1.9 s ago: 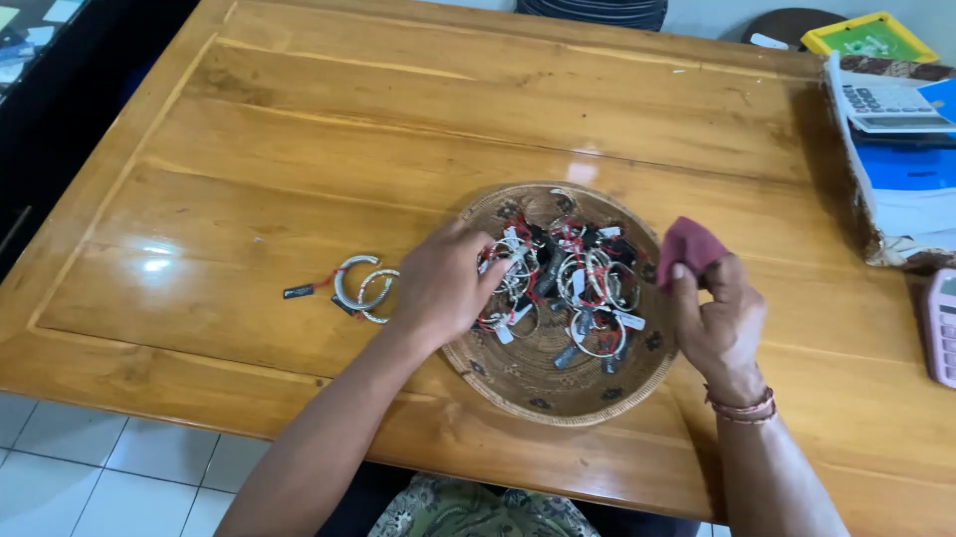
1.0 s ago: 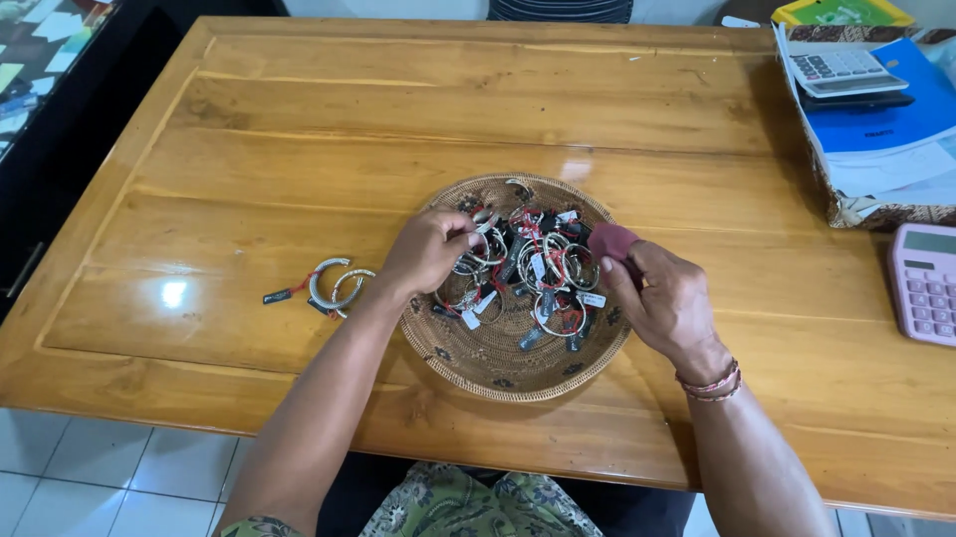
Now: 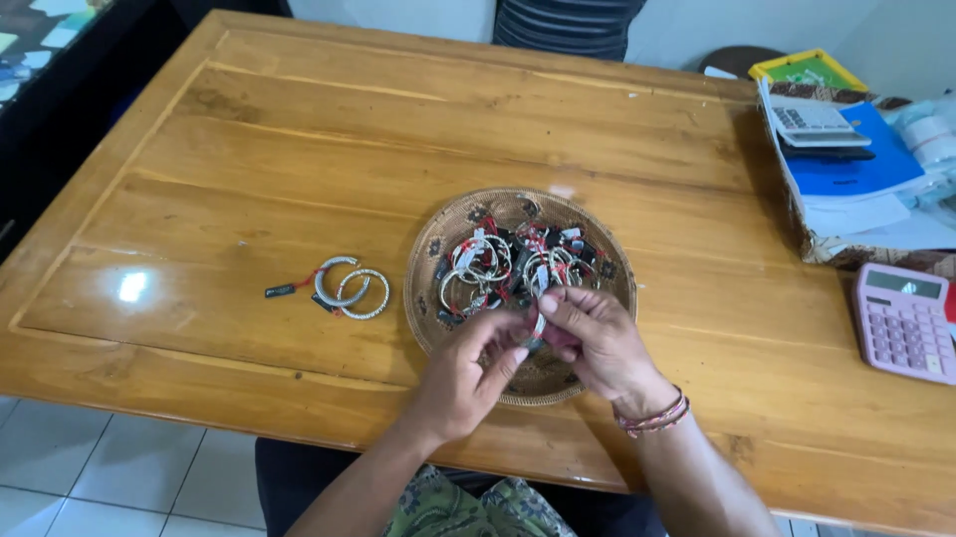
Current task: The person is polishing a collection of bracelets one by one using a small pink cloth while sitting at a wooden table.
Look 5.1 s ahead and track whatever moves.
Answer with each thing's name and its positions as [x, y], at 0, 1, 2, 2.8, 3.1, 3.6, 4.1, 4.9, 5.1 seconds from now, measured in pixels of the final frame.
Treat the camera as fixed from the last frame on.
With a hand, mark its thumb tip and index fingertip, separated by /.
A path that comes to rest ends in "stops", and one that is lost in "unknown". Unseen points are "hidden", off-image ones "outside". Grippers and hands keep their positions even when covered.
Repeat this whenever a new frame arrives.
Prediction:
small pink polishing cloth: [554, 331] [519, 295] [528, 324] [541, 338] [538, 341] [552, 351] [538, 328] [543, 326] [546, 342]
silver cuff bracelet with tag: [533, 321] [513, 326] hidden hidden hidden hidden hidden hidden [519, 332]
left hand: [524, 350]/[526, 324] [517, 339]/[522, 334] [525, 342]/[531, 349] [537, 355]/[532, 358] [523, 354]/[531, 361] [551, 373]/[550, 381] [533, 360]/[531, 365] [536, 366]/[532, 362] [539, 374]/[537, 369]
right hand: [543, 297]/[541, 310] [523, 330]/[521, 321] [536, 325]/[537, 329] [544, 314]/[545, 349] [540, 340]/[529, 335] [569, 321]/[552, 358] [531, 352]/[526, 330] [539, 332]/[543, 344] [557, 315]/[524, 344]

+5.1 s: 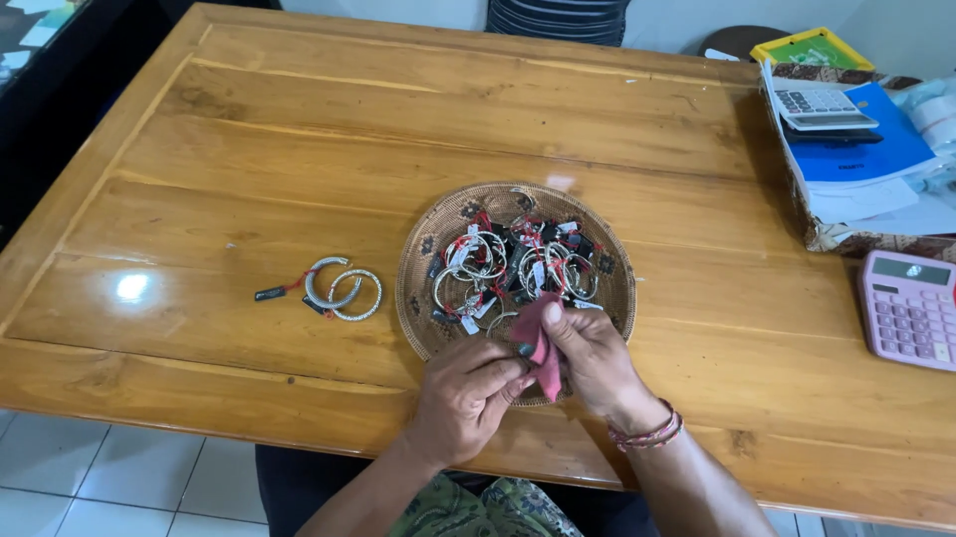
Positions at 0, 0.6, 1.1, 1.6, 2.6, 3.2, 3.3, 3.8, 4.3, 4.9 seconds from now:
small pink polishing cloth: [539, 342] [526, 342] [532, 341] [534, 351] [547, 342] [570, 345] [569, 340] [587, 366] [582, 364] [562, 368]
silver cuff bracelet with tag: [511, 333] hidden hidden [511, 339] [525, 346] [534, 359] [532, 360] [536, 372] stops
left hand: [532, 375]/[530, 370] [520, 371]/[516, 373] [521, 375]/[514, 377] [530, 388]/[527, 380] [516, 372]/[530, 384] [519, 383]/[531, 393] [519, 384]/[529, 394] [510, 382]/[513, 406] [502, 372]/[515, 393] [521, 392]/[524, 403]
right hand: [550, 314]/[517, 344] [540, 332]/[522, 357] [537, 324]/[525, 361] [537, 338]/[561, 367] [543, 330]/[520, 329] [558, 339]/[530, 341] [556, 343]/[527, 341] [567, 373]/[548, 364] [570, 367]/[559, 382] [564, 367]/[546, 391]

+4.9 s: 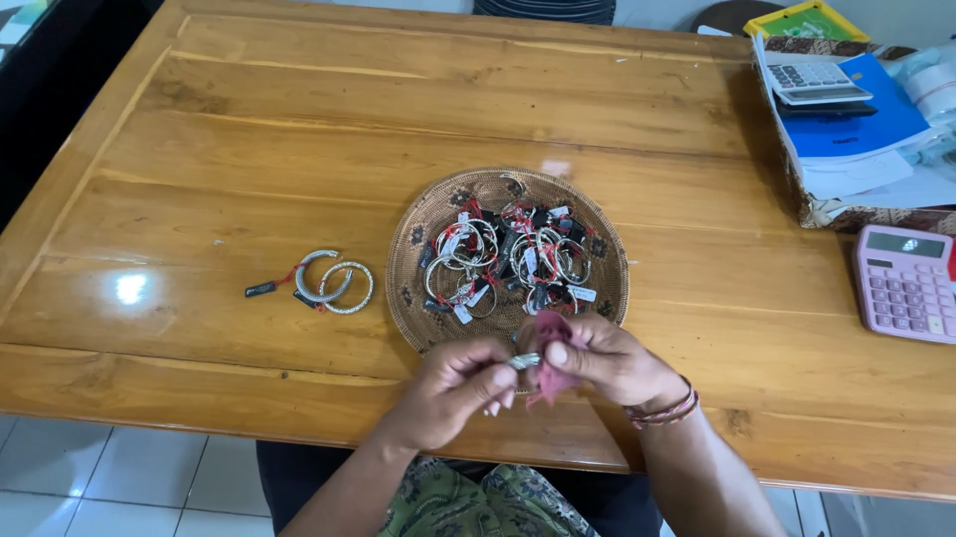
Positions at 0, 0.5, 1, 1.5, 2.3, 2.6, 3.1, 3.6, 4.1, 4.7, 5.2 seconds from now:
small pink polishing cloth: [551, 355] [546, 351] [558, 352] [529, 349] [506, 366] [535, 372] [539, 379] [522, 362] [530, 316] [526, 357] [540, 333]
silver cuff bracelet with tag: [521, 362] [513, 368] [517, 373] [497, 367] [502, 366] [504, 365] [507, 353] [492, 332] [478, 313] [502, 321] [511, 335]
left hand: [510, 381]/[514, 392] [507, 384]/[495, 398] [522, 384]/[515, 397] [507, 373]/[497, 385] [503, 380]/[500, 378] [494, 371]/[496, 365] [493, 350]/[490, 336] [514, 367]/[507, 358] [460, 308]/[456, 301] [489, 324]/[486, 315] [501, 330]/[497, 326]
right hand: [552, 354]/[536, 379] [530, 370]/[545, 379] [536, 369]/[534, 368] [537, 340]/[523, 375] [509, 371]/[508, 393] [536, 368]/[535, 385] [544, 372]/[540, 387] [523, 349]/[511, 371] [556, 335]/[505, 329] [532, 318]/[537, 363] [558, 306]/[552, 349]

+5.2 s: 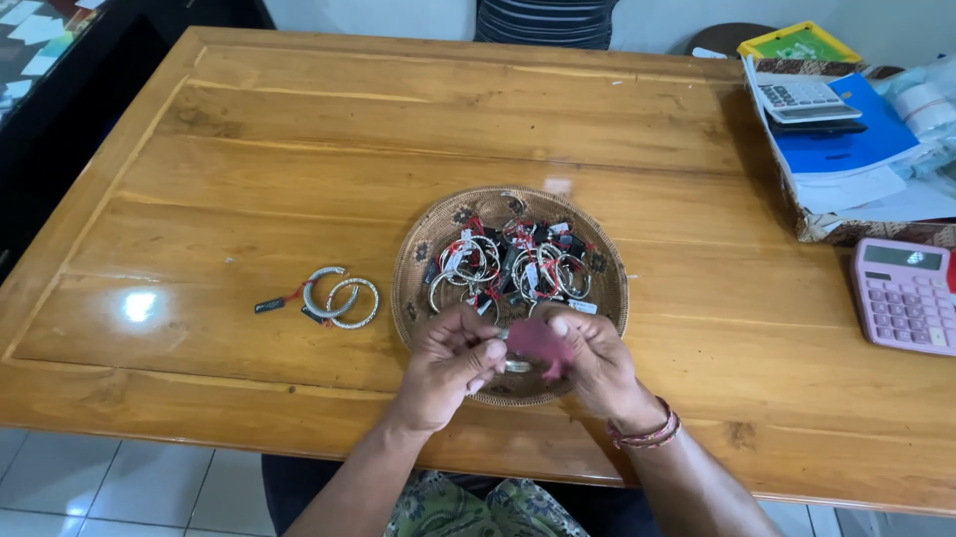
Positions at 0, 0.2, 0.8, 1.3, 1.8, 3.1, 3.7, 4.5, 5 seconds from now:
small pink polishing cloth: [539, 346] [519, 348] [513, 349] [525, 377] [522, 402] [532, 377] [528, 332] [520, 357] [526, 377]
silver cuff bracelet with tag: [511, 349] [494, 349] [496, 359] [497, 368] hidden [505, 340] [508, 343] [498, 360] hidden
left hand: [501, 344]/[497, 340] [484, 332]/[480, 330] [516, 360]/[505, 360] [500, 375]/[489, 370] [519, 389]/[503, 391] [488, 335]/[505, 322] [492, 346]/[496, 329] [508, 368]/[503, 355] [514, 383]/[505, 376]
right hand: [556, 319]/[551, 362] [540, 333]/[540, 364] [529, 341]/[532, 368] [539, 361]/[542, 395] [529, 384]/[543, 406] [547, 369]/[539, 393] [550, 337]/[535, 347] [522, 346]/[513, 371] [534, 363]/[529, 394]

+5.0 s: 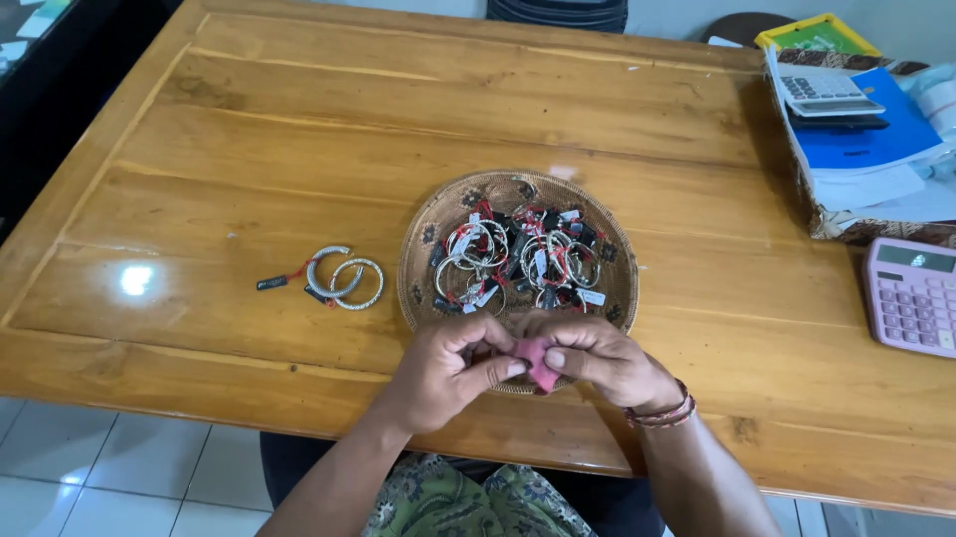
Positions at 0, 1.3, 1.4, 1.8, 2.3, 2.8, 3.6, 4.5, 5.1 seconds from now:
small pink polishing cloth: [536, 362] [553, 313] [529, 331] [539, 283] [555, 279] hidden hidden [542, 309] [544, 300]
silver cuff bracelet with tag: hidden [518, 361] [520, 359] [540, 325] [531, 308] [524, 316] [538, 313] [535, 290] [518, 275]
left hand: [523, 368]/[513, 361] [499, 373]/[493, 359] [500, 367]/[498, 356] [522, 322]/[515, 295] [534, 333]/[506, 291] [527, 322]/[530, 316] [531, 335]/[532, 319] [541, 325]/[547, 321] [528, 315]/[531, 308]
right hand: [545, 349]/[538, 380] [569, 311]/[545, 328] [542, 334]/[512, 343] [540, 292]/[541, 320] [546, 294]/[560, 329] [535, 317]/[534, 293] [554, 301]/[555, 295] [542, 322]/[549, 317] [565, 300]/[566, 288]

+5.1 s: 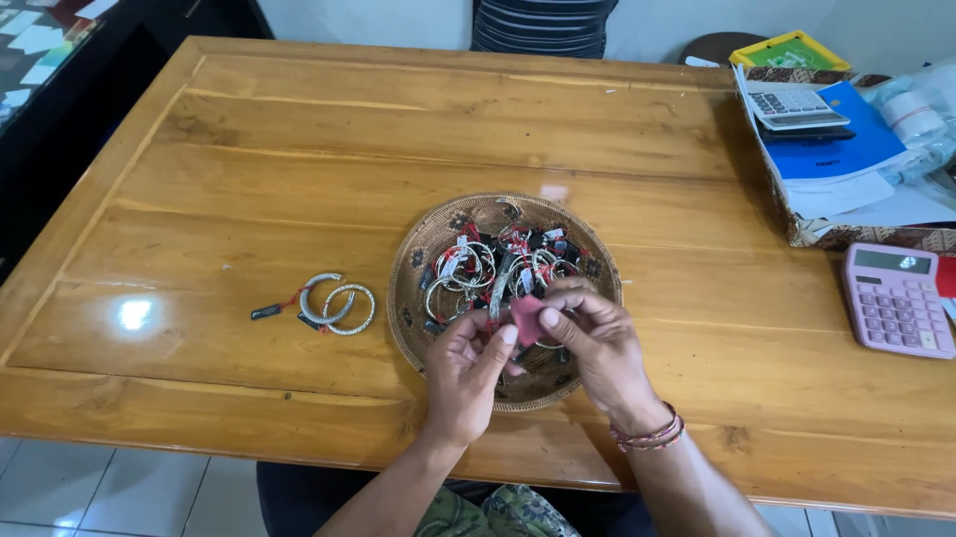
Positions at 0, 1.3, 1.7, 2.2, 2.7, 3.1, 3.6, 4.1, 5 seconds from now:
small pink polishing cloth: [527, 319] [554, 345] [529, 366] [543, 374] [539, 348] [544, 331] [546, 351] [541, 360] [536, 347]
silver cuff bracelet with tag: [500, 295] [499, 306] [526, 313] [530, 321] [526, 322] [519, 330] [510, 341] [501, 351] [493, 332]
left hand: [511, 334]/[515, 327] [488, 331]/[507, 333] [524, 354]/[534, 350] [520, 367]/[528, 384] [527, 363]/[522, 367] [518, 361]/[522, 367] [516, 384]/[511, 376] [522, 399]/[516, 387] [506, 375]/[504, 370]
right hand: [548, 319]/[548, 307] [580, 318]/[571, 311] [526, 333]/[525, 341] [537, 331]/[533, 350] [544, 303]/[531, 354] [535, 313]/[526, 348] [537, 333]/[514, 323] [530, 326]/[521, 356] [524, 334]/[505, 323]

